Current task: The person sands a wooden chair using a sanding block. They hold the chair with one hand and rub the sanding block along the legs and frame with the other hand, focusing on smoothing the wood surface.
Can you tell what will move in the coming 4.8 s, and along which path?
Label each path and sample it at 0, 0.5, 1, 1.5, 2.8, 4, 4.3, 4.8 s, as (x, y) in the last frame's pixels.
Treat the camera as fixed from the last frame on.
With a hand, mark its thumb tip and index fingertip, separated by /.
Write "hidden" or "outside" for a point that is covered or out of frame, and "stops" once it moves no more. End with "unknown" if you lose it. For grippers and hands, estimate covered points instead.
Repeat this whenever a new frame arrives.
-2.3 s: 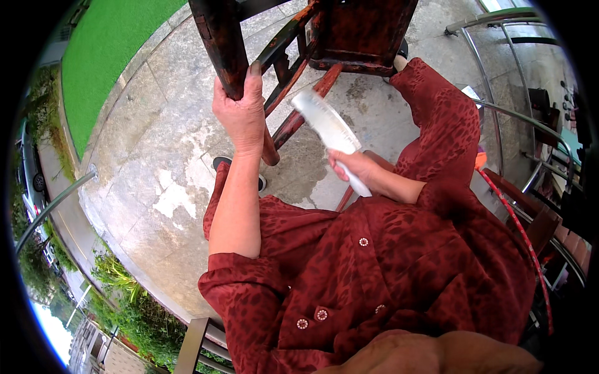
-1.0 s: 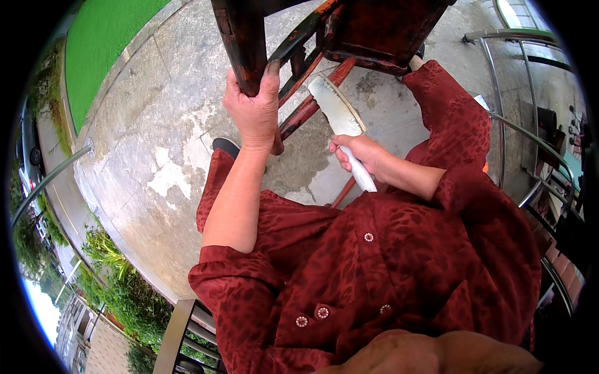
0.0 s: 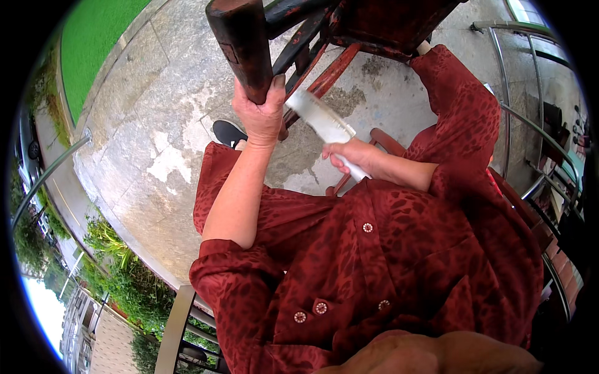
worn red-black wooden chair: (328, 33) (329, 29) (327, 31) (337, 11) (248, 9) stops
white cleaver-shaped sanding tool: (328, 126) (354, 105) (335, 121) (320, 123) (330, 59) (317, 107) (331, 67) (324, 104)
left hand: (282, 79)/(262, 67) (280, 72)/(263, 62) (285, 74)/(267, 67) (250, 22)/(241, 31) (173, 81)/(193, 81) (216, 86)/(225, 94) stops
right hand: (326, 147)/(327, 153) (341, 124)/(341, 132) (336, 136)/(328, 140) (326, 134)/(318, 139) (336, 81)/(336, 93) (324, 117)/(335, 128) (330, 94)/(338, 108) (330, 118)/(342, 129)

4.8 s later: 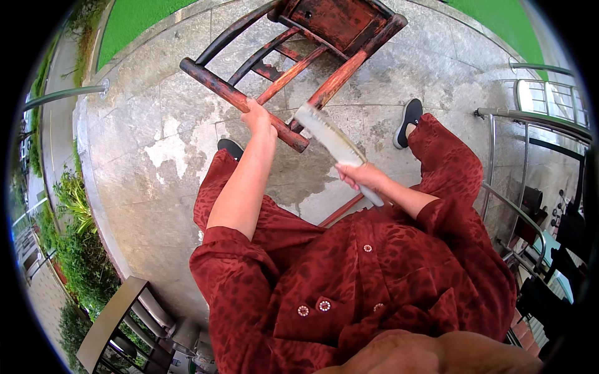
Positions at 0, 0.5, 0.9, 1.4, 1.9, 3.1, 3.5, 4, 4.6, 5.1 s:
white cleaver-shaped sanding tool: (337, 148) (331, 154) (357, 123) (353, 126) (351, 129) (346, 117) (339, 126) (323, 148) (350, 106) (328, 133)
right hand: (338, 161)/(345, 173) (338, 171)/(339, 182) (352, 142)/(351, 154) (345, 150)/(345, 162) (353, 156)/(353, 153) (352, 147)/(350, 145) (350, 152)/(347, 150) (348, 158)/(345, 157) (355, 138)/(353, 137) (349, 149)/(348, 143)

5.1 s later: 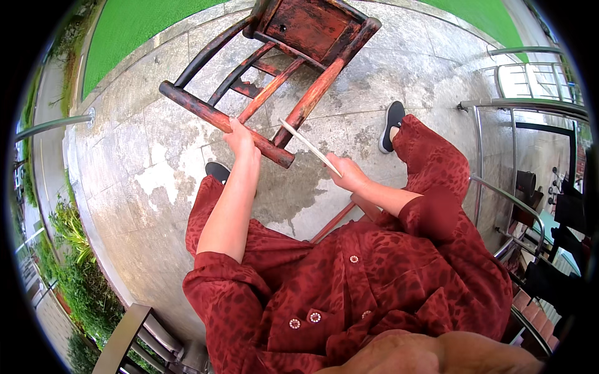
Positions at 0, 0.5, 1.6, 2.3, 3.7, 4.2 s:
worn red-black wooden chair: (279, 56) (287, 53) (285, 45) (297, 82) (335, 71) (333, 68)
white cleaver-shaped sanding tool: (312, 148) (316, 121) (344, 77) (352, 119) (318, 126) (288, 105)
left hand: (233, 116)/(237, 123) (235, 104)/(243, 109) (258, 97)/(254, 99) (238, 85)/(231, 83) (203, 74)/(216, 70) (195, 76)/(207, 72)
right hand: (334, 161)/(332, 156) (338, 141)/(338, 132) (357, 105)/(356, 101) (351, 135)/(346, 137) (356, 140)/(331, 121) (332, 118)/(302, 102)

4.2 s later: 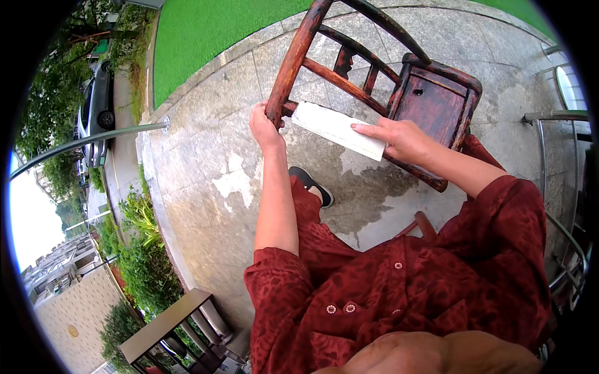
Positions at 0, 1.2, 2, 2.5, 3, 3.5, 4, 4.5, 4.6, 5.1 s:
white cleaver-shaped sanding tool: (344, 133) (335, 128) (339, 137) (336, 125) (353, 142) (352, 131) (335, 122) (339, 119) (353, 125) (343, 118)
left hand: (259, 106)/(270, 102) (258, 109)/(265, 102) (259, 111)/(266, 104) (257, 111)/(264, 104) (256, 112)/(262, 106) (252, 114)/(258, 108) (252, 113)/(260, 107) (251, 115)/(258, 108) (248, 117)/(255, 110) (247, 118)/(255, 111)
right hand: (387, 143)/(356, 130) (376, 142)/(343, 123) (379, 149)/(344, 129) (379, 142)/(345, 120) (396, 156)/(360, 135) (392, 140)/(356, 123) (382, 135)/(344, 118) (381, 129)/(347, 114) (391, 133)/(356, 118) (381, 126)/(348, 116)

